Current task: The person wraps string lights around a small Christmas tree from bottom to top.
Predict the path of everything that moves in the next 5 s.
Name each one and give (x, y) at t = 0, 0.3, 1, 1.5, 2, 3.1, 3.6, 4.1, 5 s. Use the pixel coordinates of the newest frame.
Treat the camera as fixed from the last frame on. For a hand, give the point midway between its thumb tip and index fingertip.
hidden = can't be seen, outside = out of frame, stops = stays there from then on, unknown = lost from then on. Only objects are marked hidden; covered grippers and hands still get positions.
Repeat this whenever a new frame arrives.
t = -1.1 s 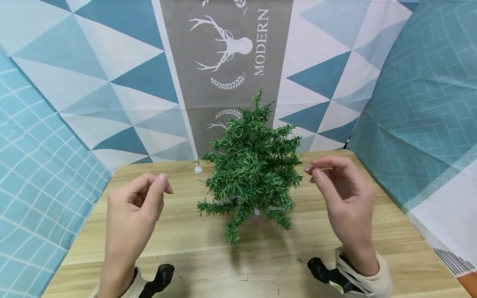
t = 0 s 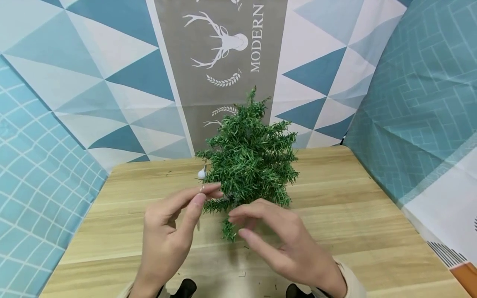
string lights with small white bulbs: (203, 185) (220, 192) (226, 207) (229, 205) (242, 202) (287, 164) (306, 144) (316, 121) (280, 116)
left hand: (204, 193) (223, 200) (212, 190) (207, 191) (211, 195) (214, 179) (209, 176) (212, 181) (211, 124)
right hand: (232, 224) (215, 235) (229, 236) (241, 231) (254, 218) (295, 164) (325, 131) (312, 114) (280, 93)

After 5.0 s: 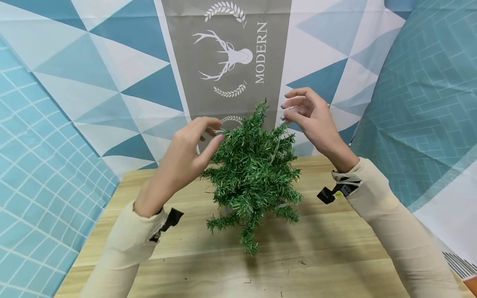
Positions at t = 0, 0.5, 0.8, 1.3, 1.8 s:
string lights with small white bulbs: (283, 124) (272, 115) (267, 96) (252, 104) (250, 115)
left hand: (219, 132) (244, 126) (246, 121) stops
right hand: (283, 103) (272, 96) (266, 84) (248, 98) (244, 93)

